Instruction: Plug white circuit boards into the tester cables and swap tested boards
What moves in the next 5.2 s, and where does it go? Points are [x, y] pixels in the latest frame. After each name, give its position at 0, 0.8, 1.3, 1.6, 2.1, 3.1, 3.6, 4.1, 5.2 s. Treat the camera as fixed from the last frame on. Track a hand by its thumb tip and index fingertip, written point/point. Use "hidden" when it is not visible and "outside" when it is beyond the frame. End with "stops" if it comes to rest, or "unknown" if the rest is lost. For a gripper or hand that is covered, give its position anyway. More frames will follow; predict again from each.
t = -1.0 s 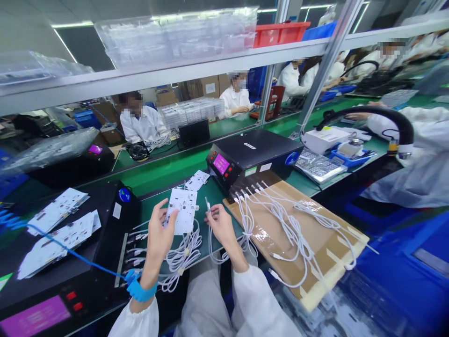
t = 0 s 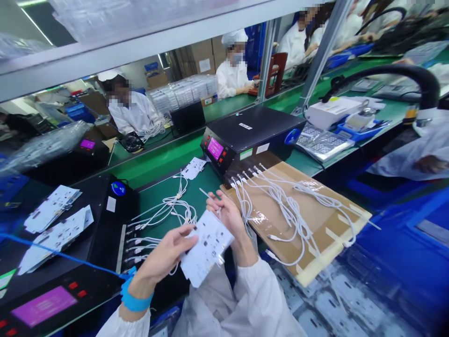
white circuit board: [206, 247] [213, 236] [187, 220] [180, 219] [180, 219] [180, 226] [182, 233] [192, 236] [204, 224]
white circuit board: hidden [218, 238] [193, 222] hidden hidden [187, 236] [188, 245] [192, 250] hidden
white tester cable: hidden hidden [233, 238] [226, 242] [219, 243] [223, 245] [213, 274] [213, 272] hidden
left hand: [200, 234]/[201, 226] [208, 228]/[211, 220] [177, 214]/[177, 202] [169, 211]/[167, 199] [167, 214]/[166, 201] [173, 220]/[177, 209] [186, 229]/[187, 215] [197, 232]/[199, 227] [202, 228]/[206, 218]
right hand: [215, 203]/[220, 194] [210, 222]/[205, 217] [218, 218]/[211, 223] [208, 231]/[203, 233] [206, 233]/[200, 229] [205, 244]/[203, 243] unknown

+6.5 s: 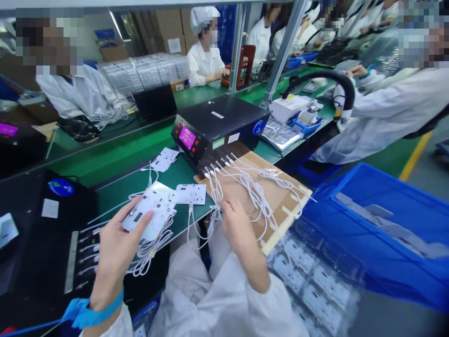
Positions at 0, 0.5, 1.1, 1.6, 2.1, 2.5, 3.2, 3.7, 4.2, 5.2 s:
white circuit board: [151, 210] [213, 209] [218, 204] [218, 204] [219, 205] [220, 205] [220, 202] [226, 209] [233, 211] [232, 213]
white tester cable: [254, 220] [255, 216] [254, 214] [253, 213] [254, 213] [255, 212] [259, 212] stops
left hand: [153, 209]/[139, 198] [215, 207]/[207, 193] [220, 201]/[210, 190] [219, 202]/[210, 191] [220, 202]/[211, 191] [222, 204]/[211, 191] [222, 201]/[212, 188] [230, 207]/[221, 193] [239, 210]/[232, 197] [240, 212]/[237, 200]
right hand: [226, 210]/[213, 204] [254, 219]/[246, 217] [256, 219]/[248, 213] [256, 218]/[248, 213] [257, 219]/[250, 213] [258, 221]/[249, 212] [269, 226]/[272, 219] [255, 210]/[248, 207] [242, 195]/[248, 192] [240, 200]/[242, 196]

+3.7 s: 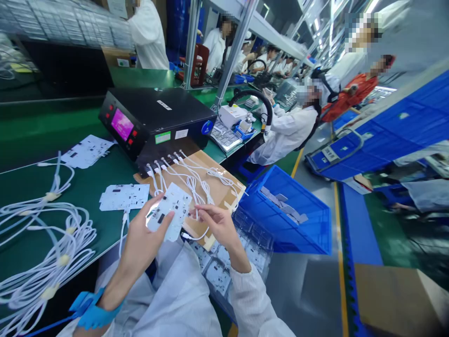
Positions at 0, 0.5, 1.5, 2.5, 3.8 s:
white circuit board: [169, 212] [177, 213] stops
left hand: [173, 209]/[165, 194] [182, 211]/[178, 197] [184, 212]/[183, 200] [184, 212]/[186, 198] [178, 227]/[173, 219]
right hand: [199, 209]/[193, 206] [186, 195]/[193, 192] [185, 199]/[188, 196] [183, 198]/[184, 194] [233, 233]/[224, 222]

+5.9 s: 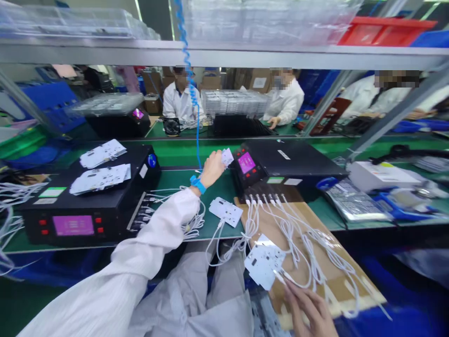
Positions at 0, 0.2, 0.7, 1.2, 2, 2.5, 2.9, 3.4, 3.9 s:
small stack of white circuit boards: [224, 158] [234, 186] [252, 253] [249, 250] [252, 267] [264, 280] [268, 285] [270, 281] [273, 282]
left hand: [225, 166]/[223, 156] [243, 189]/[237, 178] [272, 251]/[257, 223] [268, 249]/[258, 226] [265, 265]/[256, 238] [279, 281]/[271, 247] [283, 287]/[276, 253] [291, 289]/[276, 250] [294, 288]/[286, 253]

